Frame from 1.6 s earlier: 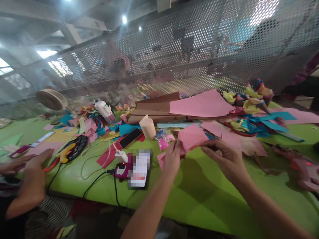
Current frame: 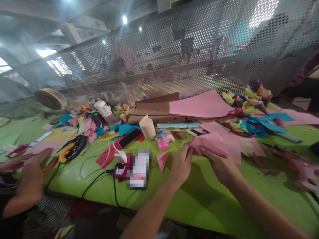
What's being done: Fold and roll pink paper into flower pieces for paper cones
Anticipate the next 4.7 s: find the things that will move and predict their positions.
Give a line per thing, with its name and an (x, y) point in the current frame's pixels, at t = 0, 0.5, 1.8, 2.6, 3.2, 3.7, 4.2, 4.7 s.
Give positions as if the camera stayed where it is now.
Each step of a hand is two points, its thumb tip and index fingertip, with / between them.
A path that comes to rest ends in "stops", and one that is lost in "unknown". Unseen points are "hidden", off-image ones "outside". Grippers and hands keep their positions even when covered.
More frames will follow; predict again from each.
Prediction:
pink paper square: (208, 144) (208, 145) (204, 161) (206, 161) (199, 134) (208, 139) (206, 141) (206, 142)
left hand: (192, 148)/(197, 147) (191, 148)/(196, 150) (196, 157)/(199, 162) (194, 154)/(191, 163) (182, 142)/(184, 151) (192, 149)/(195, 155) (192, 147)/(198, 147) (193, 149)/(197, 155)
right hand: (199, 148)/(196, 145) (200, 147)/(197, 145) (199, 150)/(200, 154) (201, 148)/(202, 151) (194, 150)/(193, 152) (197, 148)/(198, 152) (195, 150)/(192, 153) (196, 148)/(193, 152)

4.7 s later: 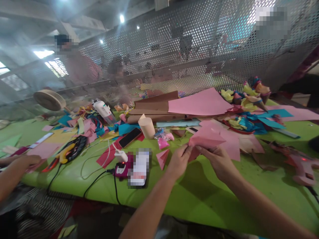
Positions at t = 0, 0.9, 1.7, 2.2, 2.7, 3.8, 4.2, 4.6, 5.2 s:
pink paper square: (205, 139) (197, 135) (198, 135) (198, 136) (194, 136) (204, 133) (205, 133) (206, 134) (198, 133)
left hand: (192, 147)/(196, 153) (186, 143)/(188, 151) (193, 145)/(195, 150) (193, 145)/(195, 151) (189, 143)/(188, 153) (194, 149)/(197, 151) (192, 148)/(192, 157) (192, 147)/(194, 155) (186, 141)/(188, 145)
right hand: (195, 146)/(192, 150) (194, 145)/(196, 148) (193, 148)/(197, 153) (193, 147)/(195, 153) (193, 146)/(194, 153) (198, 143)/(202, 148) (198, 144)/(201, 149) (197, 145)/(203, 151) (191, 146)/(195, 147)

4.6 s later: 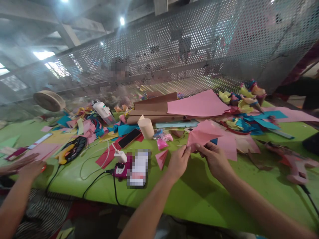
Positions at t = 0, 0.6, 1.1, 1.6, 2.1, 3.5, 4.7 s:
pink paper square: (203, 134) (196, 134) (194, 132) (191, 134) (195, 138) (210, 176) (205, 180)
left hand: (190, 147)/(192, 155) (184, 142)/(186, 145) (183, 137)/(184, 143) (182, 141)/(184, 148) (186, 146)/(188, 150) (189, 168)/(190, 173) (182, 166)/(184, 173)
right hand: (195, 145)/(201, 151) (189, 146)/(193, 148) (189, 141)/(190, 144) (191, 151)/(190, 151) (193, 152)/(195, 151) (204, 170)/(205, 166) (201, 172)/(202, 168)

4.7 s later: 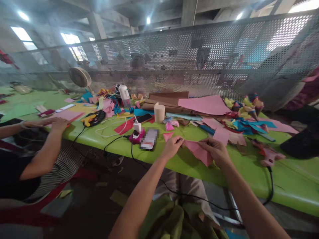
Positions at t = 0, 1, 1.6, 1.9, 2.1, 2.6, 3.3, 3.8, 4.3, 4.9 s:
pink paper square: (199, 151) (198, 152) (196, 138) (199, 137) (199, 138) (198, 136) (197, 144) stops
left hand: (184, 140)/(184, 146) (189, 143)/(190, 145) (186, 136)/(188, 138) (190, 136)/(192, 135) (190, 136)/(193, 132) (195, 140)/(198, 135) (189, 140)/(194, 138) (195, 143)/(198, 138) (194, 143)/(199, 138) (196, 141)/(200, 141)
right hand: (198, 143)/(199, 144) (195, 143)/(196, 144) (206, 138)/(207, 132) (202, 140)/(205, 132) (202, 141)/(203, 134) (205, 139)/(203, 135) (205, 140)/(201, 141) (201, 140)/(199, 139) stops

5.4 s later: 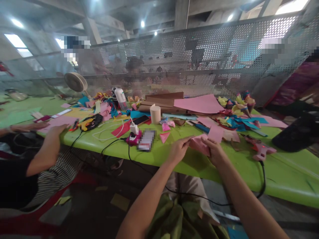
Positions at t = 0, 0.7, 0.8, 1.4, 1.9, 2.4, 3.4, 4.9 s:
pink paper square: (200, 144) (200, 147) (200, 147) (200, 146) (198, 145) (192, 141) (189, 147) (192, 146)
left hand: (189, 141)/(195, 136) (193, 144)/(200, 137) (194, 144)/(201, 138) (195, 145)/(200, 140) (194, 142)/(198, 137) (187, 136)/(188, 134) (187, 137)/(184, 143) (188, 138)/(192, 143)
right hand: (201, 137)/(199, 141) (197, 142)/(197, 142) (197, 142)/(196, 143) (195, 142)/(196, 141) (195, 141)/(194, 139) (198, 139)/(198, 139) (199, 141)/(198, 139) (195, 144)/(191, 141)

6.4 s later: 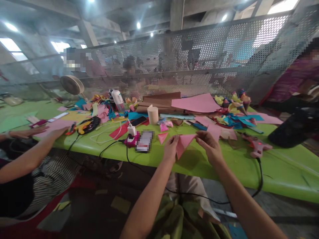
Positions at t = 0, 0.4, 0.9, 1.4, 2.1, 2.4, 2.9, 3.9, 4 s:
pink paper square: (183, 143) (186, 146) (185, 142) (189, 147) stops
left hand: (181, 135)/(181, 137) (185, 137)/(186, 138) (180, 134)/(182, 137) (187, 138)/(187, 140) (187, 139)/(191, 138) (188, 139)/(190, 138) (188, 139)/(189, 141) (185, 139)/(186, 141) (185, 139)/(186, 141)
right hand: (196, 138)/(196, 134) (198, 140)/(199, 138) (200, 137)/(198, 132) (200, 141)/(202, 138) (195, 140)/(196, 141) (195, 140)/(195, 141) (195, 140)/(198, 141) (204, 134)/(198, 138) (202, 135)/(196, 137)

